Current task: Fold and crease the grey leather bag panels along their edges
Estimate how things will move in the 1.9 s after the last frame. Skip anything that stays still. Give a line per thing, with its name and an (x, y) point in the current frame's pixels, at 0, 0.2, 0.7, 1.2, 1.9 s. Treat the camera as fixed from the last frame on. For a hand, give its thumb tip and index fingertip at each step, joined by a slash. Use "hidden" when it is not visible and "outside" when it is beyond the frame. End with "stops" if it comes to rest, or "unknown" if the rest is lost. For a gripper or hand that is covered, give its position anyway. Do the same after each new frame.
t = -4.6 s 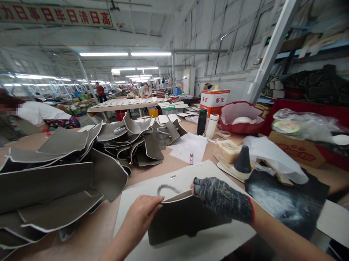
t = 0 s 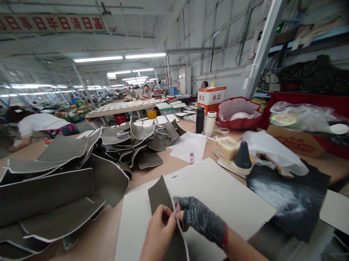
left hand: (175, 211)/(171, 220) (173, 214)/(171, 222) (172, 217)/(172, 225) (173, 221)/(172, 228) (166, 223)/(165, 226)
right hand: (179, 216)/(179, 218) (178, 218)/(179, 219) (178, 218)/(179, 220) (176, 221)/(177, 221) (186, 211)/(187, 215)

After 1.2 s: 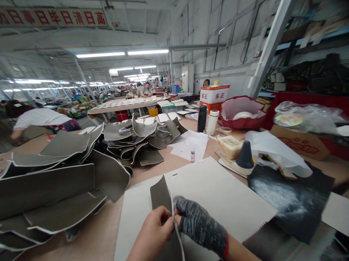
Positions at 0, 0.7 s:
left hand: (174, 218)/(172, 224) (167, 219)/(165, 223)
right hand: (176, 218)/(178, 218) (186, 208)/(188, 212)

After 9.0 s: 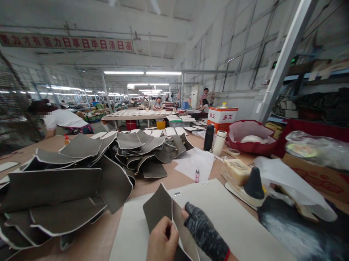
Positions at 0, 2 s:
grey leather bag panel: (168, 217) (180, 240)
left hand: (172, 223)/(171, 236) (159, 210)/(159, 214)

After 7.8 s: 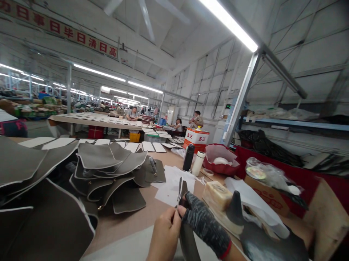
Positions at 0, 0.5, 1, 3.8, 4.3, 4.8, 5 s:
grey leather bag panel: (186, 225) (179, 219) (174, 218) (185, 250) (187, 245) stops
left hand: (179, 210)/(183, 224) (178, 213)/(181, 225) (175, 216)/(178, 224) (167, 216)/(172, 205) (172, 216)/(179, 213) (168, 213)/(174, 215) (167, 213)/(174, 213)
right hand: (180, 206)/(181, 205) (180, 213)/(180, 211) unknown

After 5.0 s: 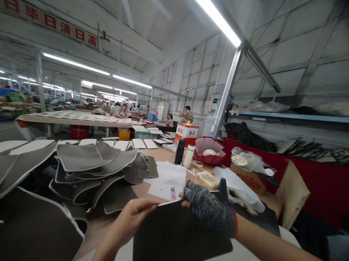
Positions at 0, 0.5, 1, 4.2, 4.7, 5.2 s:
grey leather bag panel: (142, 168) (142, 168) (142, 168) hidden (164, 193) (179, 200)
right hand: (184, 199)/(181, 198) (184, 198)/(182, 197) (187, 196)/(180, 184) unknown

